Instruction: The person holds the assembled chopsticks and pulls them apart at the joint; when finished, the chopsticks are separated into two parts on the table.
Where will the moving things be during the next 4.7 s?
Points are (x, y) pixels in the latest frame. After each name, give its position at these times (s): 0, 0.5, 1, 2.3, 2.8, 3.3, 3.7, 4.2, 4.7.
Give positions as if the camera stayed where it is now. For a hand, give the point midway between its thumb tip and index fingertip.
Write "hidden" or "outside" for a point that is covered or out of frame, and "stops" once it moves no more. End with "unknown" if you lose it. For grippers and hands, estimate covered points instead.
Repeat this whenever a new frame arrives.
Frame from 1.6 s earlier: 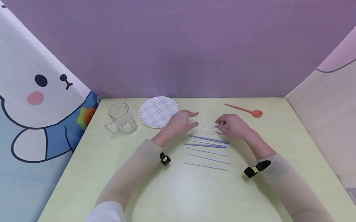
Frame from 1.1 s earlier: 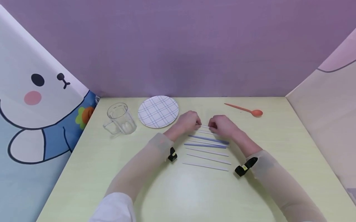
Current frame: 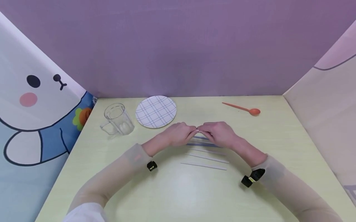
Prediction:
thin white stick: (197, 129) (195, 129) (189, 127) (189, 127) (191, 125) hidden hidden hidden hidden
thin white stick: (205, 132) (205, 132) (205, 132) (205, 132) (205, 132) (205, 132) (203, 131) (199, 128) (198, 126)
left hand: (193, 134) (189, 133) (187, 128) (188, 126) (190, 126) (198, 129) (197, 132) (194, 130) (193, 131)
right hand: (198, 132) (196, 131) (209, 125) (213, 129) (212, 129) (208, 132) (206, 133) (201, 132) (199, 130)

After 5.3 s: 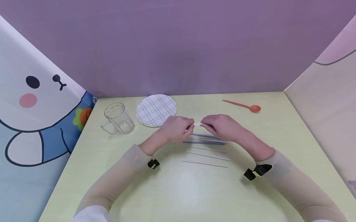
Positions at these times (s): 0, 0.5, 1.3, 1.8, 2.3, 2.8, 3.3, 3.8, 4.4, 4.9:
thin white stick: (197, 124) (198, 127) (201, 125) (200, 124) (163, 120) (168, 128) (176, 131) (182, 129) hidden hidden
left hand: (189, 128) (191, 129) (193, 129) (194, 128) (158, 124) (165, 130) (175, 131) (181, 130) (189, 129) (197, 136)
right hand: (201, 128) (201, 129) (203, 128) (203, 127) (242, 110) (233, 122) (222, 128) (217, 132) (214, 134) (210, 139)

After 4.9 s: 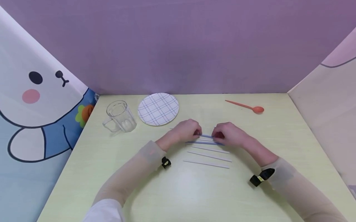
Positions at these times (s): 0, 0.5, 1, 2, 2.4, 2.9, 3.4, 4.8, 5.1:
blue chopstick: (207, 136) (205, 134) (202, 131) (202, 132) (200, 133) (200, 131) (201, 130) (182, 132) (182, 132)
left hand: (199, 136) (196, 134) (196, 132) (197, 134) (196, 134) (194, 134) (196, 133) (180, 132) (179, 133)
right hand: (212, 139) (211, 137) (206, 132) (205, 134) (204, 134) (202, 133) (203, 132) (219, 137) (219, 137)

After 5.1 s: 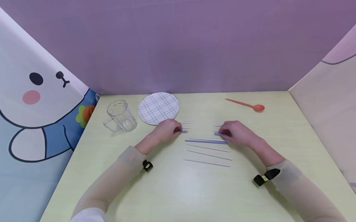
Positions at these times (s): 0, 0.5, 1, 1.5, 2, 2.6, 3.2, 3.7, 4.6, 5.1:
blue chopstick: (183, 131) (182, 132) (179, 134) (177, 136) (178, 136) (176, 133) stops
thin white stick: (209, 140) (209, 140) (209, 140) (209, 140) (209, 140) (209, 140) (203, 126) (201, 126) (202, 127) (196, 124)
left hand: (180, 132) (180, 132) (180, 133) (180, 135) (183, 134) (199, 140) (195, 130) (193, 129) (194, 130) (189, 128)
right hand: (219, 136) (220, 136) (220, 137) (220, 138) (218, 139) (217, 141) (207, 129) (206, 131) (207, 131) (213, 127)

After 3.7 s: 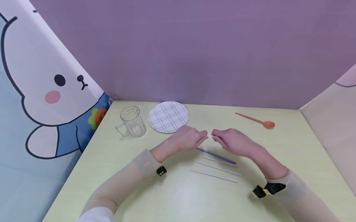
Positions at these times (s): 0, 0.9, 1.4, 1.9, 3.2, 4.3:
thin white stick: (210, 136) (211, 137) (205, 134) (183, 134) (189, 145) hidden
left hand: (202, 138) (203, 139) (197, 137) (181, 136) (189, 145) (201, 150)
right hand: (215, 141) (216, 142) (222, 138) (241, 135) (231, 153) (219, 158)

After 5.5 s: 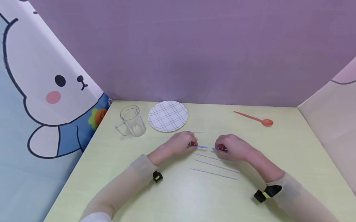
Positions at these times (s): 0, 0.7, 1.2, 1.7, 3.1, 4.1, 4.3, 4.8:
blue chopstick: (209, 148) (188, 147) (188, 147) hidden hidden hidden hidden hidden
thin white stick: (215, 158) (215, 158) (215, 158) (211, 157) (209, 137) (208, 139) stops
left hand: (196, 148) (183, 148) (184, 147) (201, 152) (202, 140) stops
right hand: (217, 151) (227, 155) (227, 155) (220, 160) (214, 142) stops

